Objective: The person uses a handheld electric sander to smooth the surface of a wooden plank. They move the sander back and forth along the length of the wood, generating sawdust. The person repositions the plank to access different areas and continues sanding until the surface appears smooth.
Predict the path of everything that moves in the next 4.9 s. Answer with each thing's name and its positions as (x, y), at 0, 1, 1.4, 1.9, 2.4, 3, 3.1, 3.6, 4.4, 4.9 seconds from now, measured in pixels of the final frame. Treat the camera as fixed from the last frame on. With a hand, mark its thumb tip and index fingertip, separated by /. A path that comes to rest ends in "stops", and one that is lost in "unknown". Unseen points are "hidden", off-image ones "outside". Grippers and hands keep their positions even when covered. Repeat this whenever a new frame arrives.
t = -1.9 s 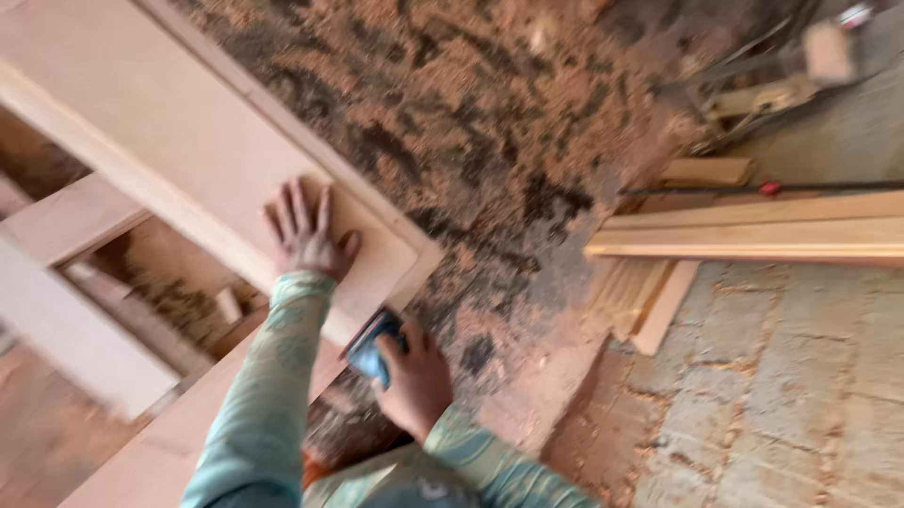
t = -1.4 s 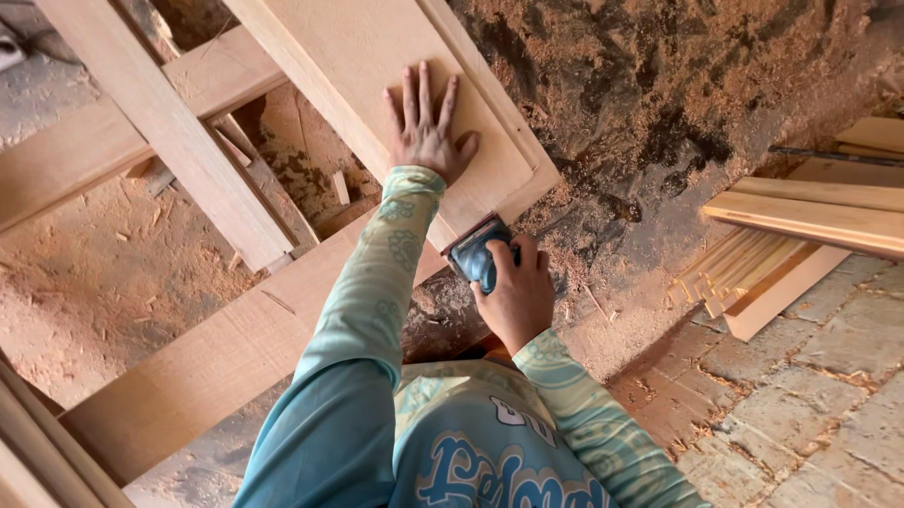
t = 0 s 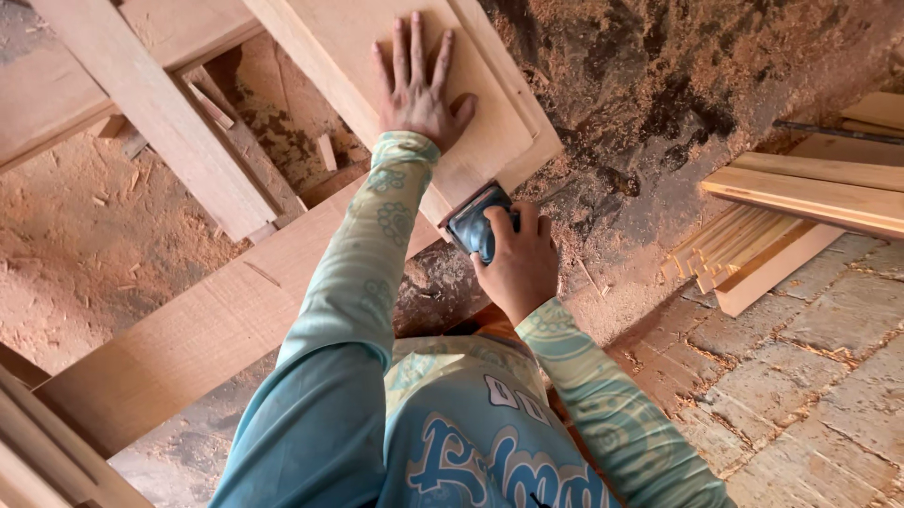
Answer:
blue electric palm sander: (477, 223) (488, 212) (531, 177) (478, 223) (459, 240) (505, 197) (517, 187) (551, 163) (543, 169) (480, 217)
wide wooden panel with bevelled edges: (403, 63) (409, 79) (408, 80) (412, 89) (412, 89) (412, 86) (412, 86) (408, 84) (403, 86) (387, 65)
right hand: (472, 259)/(484, 221) (494, 242)/(505, 201) (537, 203)/(556, 159) (484, 249)/(498, 213) (461, 269)/(474, 229) (513, 224)/(525, 182) (524, 215)/(537, 172) (565, 180)/(583, 132) (561, 190)/(575, 146) (490, 250)/(497, 210)

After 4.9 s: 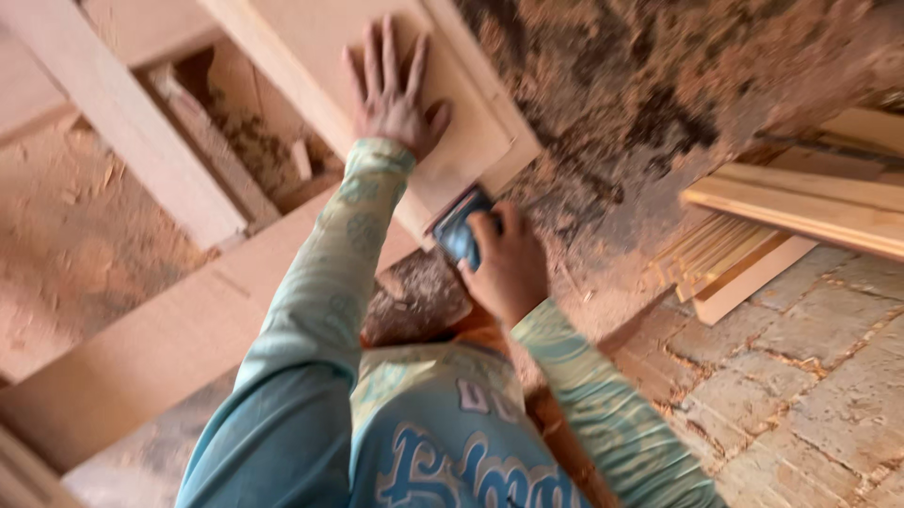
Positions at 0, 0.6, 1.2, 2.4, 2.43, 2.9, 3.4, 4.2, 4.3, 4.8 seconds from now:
blue electric palm sander: (460, 227) (503, 179) (472, 201) (527, 164) (520, 167) (432, 241) (521, 170) (486, 196) (510, 177) (463, 214)
wide wooden panel with bevelled edges: (370, 71) outside outside outside outside outside outside outside outside (328, 1)
left hand: (448, 106)/(420, 32) (428, 114)/(397, 45) (431, 112)/(402, 45) (445, 112)/(417, 41) (445, 111)/(417, 40) (441, 108)/(413, 38) (443, 112)/(416, 43) (451, 100)/(423, 28) stops
right hand: (469, 260)/(477, 221) (498, 207)/(519, 165) (476, 227)/(495, 188) (530, 190)/(544, 147) (525, 193)/(540, 150) (437, 270)/(448, 228) (517, 197)/(541, 159) (487, 226)/(506, 185) (511, 204)/(531, 161) (472, 246)/(482, 206)

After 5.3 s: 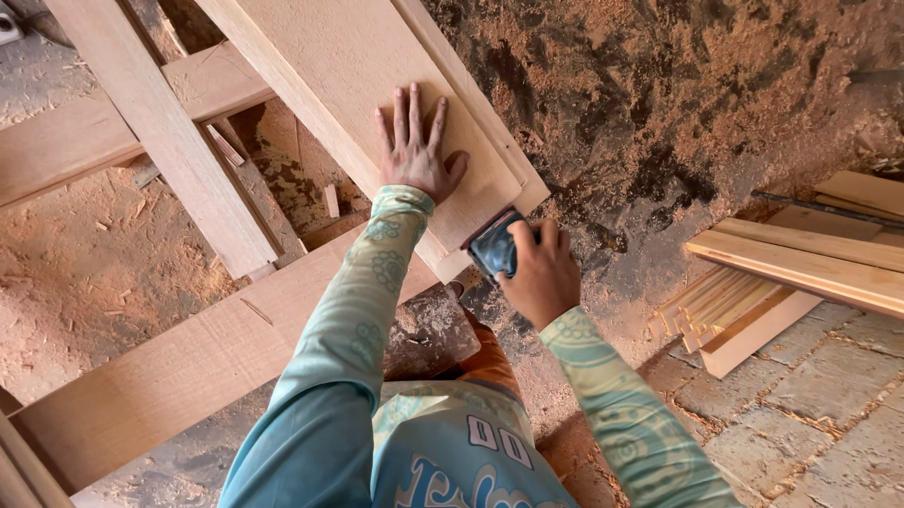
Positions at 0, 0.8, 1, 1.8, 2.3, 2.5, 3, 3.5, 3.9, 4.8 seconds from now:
blue electric palm sander: (493, 246) (457, 277) (463, 274) (545, 200) (526, 217) (507, 237) (479, 259) (537, 193) (530, 195) (506, 221)
wide wooden panel with bevelled edges: (364, 87) (362, 79) (359, 79) (358, 85) (357, 93) (357, 94) (341, 92) (295, 40) (291, 36) (304, 53)
left hand: (464, 159)/(439, 95) (465, 159)/(440, 97) (465, 159)/(439, 97) (466, 157)/(439, 94) (465, 156)/(436, 95) (463, 157)/(434, 97) (461, 157)/(429, 98) (452, 158)/(420, 101) (449, 157)/(417, 99) (456, 150)/(422, 91)
right hand: (504, 272)/(514, 234) (465, 308)/(475, 268) (468, 308)/(478, 266) (555, 226)/(566, 180) (530, 247)/(542, 203) (516, 257)/(527, 217) (486, 290)/(495, 250) (537, 220)/(551, 170) (533, 224)/(543, 180) (513, 246)/(525, 205)

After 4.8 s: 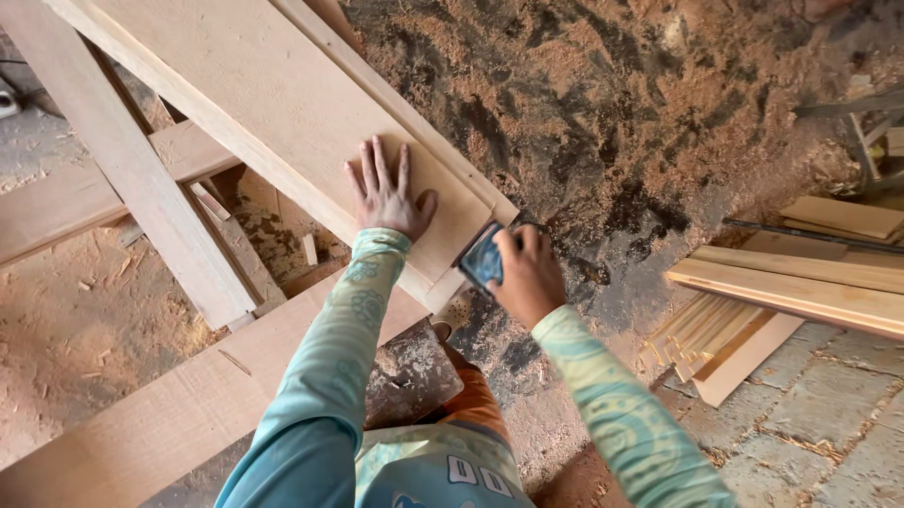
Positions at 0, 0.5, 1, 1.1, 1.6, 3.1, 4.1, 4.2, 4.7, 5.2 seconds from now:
blue electric palm sander: (484, 258) (508, 233) (462, 288) (475, 271) (508, 239) (515, 219) (484, 265) (496, 249) (467, 284) (475, 272)
wide wooden panel with bevelled edges: (290, 113) (305, 126) (316, 141) (314, 142) (313, 139) (340, 155) (288, 112) (287, 116) (292, 116) (284, 113)
right hand: (492, 282)/(501, 243) (516, 258)/(526, 217) (470, 316)/(479, 281) (485, 298)/(494, 262) (515, 262)/(524, 221) (524, 244)/(530, 198) (493, 288)/(503, 248) (506, 265)/(519, 221) (476, 300)/(476, 265) (489, 293)/(490, 247)

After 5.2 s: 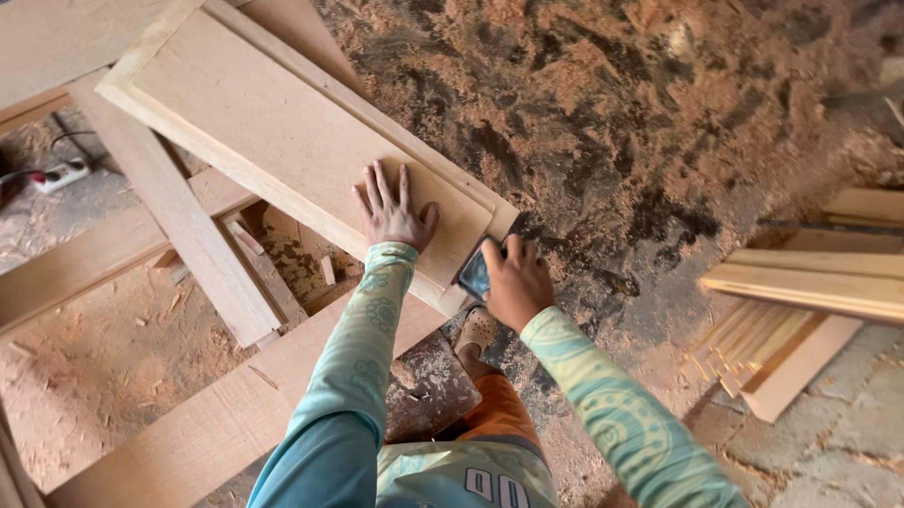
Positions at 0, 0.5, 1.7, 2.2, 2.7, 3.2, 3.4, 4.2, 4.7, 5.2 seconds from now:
blue electric palm sander: (477, 272) (507, 227) (508, 228) (462, 294) (476, 272) (524, 194) (587, 174) (631, 311) (540, 331) (516, 283)
wide wooden panel with bevelled edges: (299, 141) (314, 150) (302, 154) (303, 150) (313, 164) (323, 173) (327, 173) (371, 210) (370, 231) (373, 218)
left hand: (435, 206)/(401, 164) (436, 204)/(401, 161) (435, 204)/(397, 163) (433, 204)/(395, 162) (434, 205)/(397, 163) (433, 207)/(394, 167) (399, 206)/(343, 191) (362, 264)/(335, 277) (385, 264)/(325, 287) (388, 255)/(328, 276)
right hand: (493, 292)/(489, 247) (523, 247)/(524, 202) (520, 246)/(522, 199) (478, 316)/(471, 276) (494, 292)/(486, 249) (535, 215)/(540, 173) (589, 194)/(607, 155) (641, 323)/(649, 278) (565, 345)/(537, 319) (536, 304)/(506, 276)

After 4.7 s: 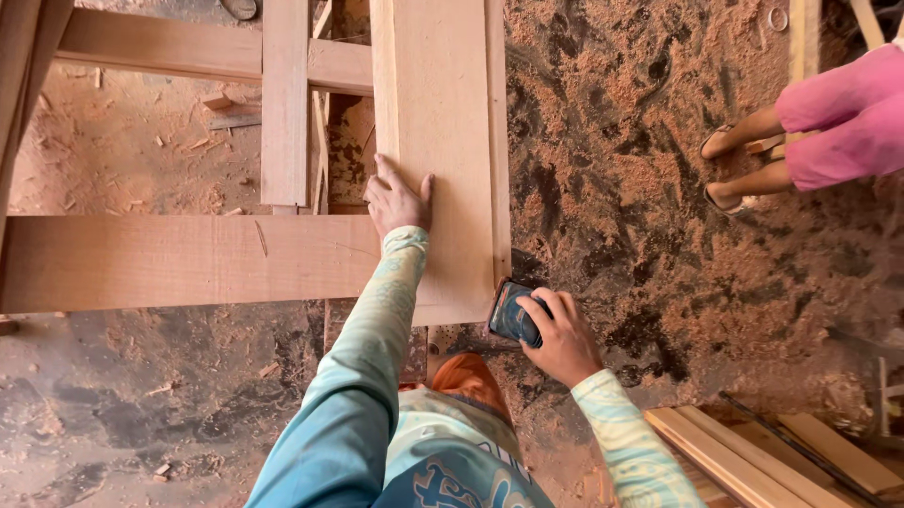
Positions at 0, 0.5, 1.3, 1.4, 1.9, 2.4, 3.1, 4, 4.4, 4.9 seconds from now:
blue electric palm sander: (516, 313) (524, 264) (514, 108) (515, 89) (513, 130) (533, 280) (534, 211) (536, 188) (545, 265) (548, 265)
wide wooden panel with bevelled edges: (441, 141) (449, 135) (457, 114) (458, 113) (451, 125) (456, 127) (469, 120) (475, 129) stops
left hand: (431, 177)/(372, 156) (437, 173)/(380, 151) (443, 175)/(390, 149) (443, 175)/(391, 148) (440, 169)/(387, 145) (450, 176)/(400, 144) (460, 168)/(413, 134) (461, 163)/(414, 128) stops
right hand: (525, 340)/(522, 301) (527, 292)/(522, 251) (521, 131)/(518, 91) (519, 110)/(516, 68) (522, 150)/(524, 116) (534, 309)/(538, 276) (538, 239)/(539, 208) (542, 215)/(545, 183) (542, 281)/(562, 252) (539, 271)/(569, 246)

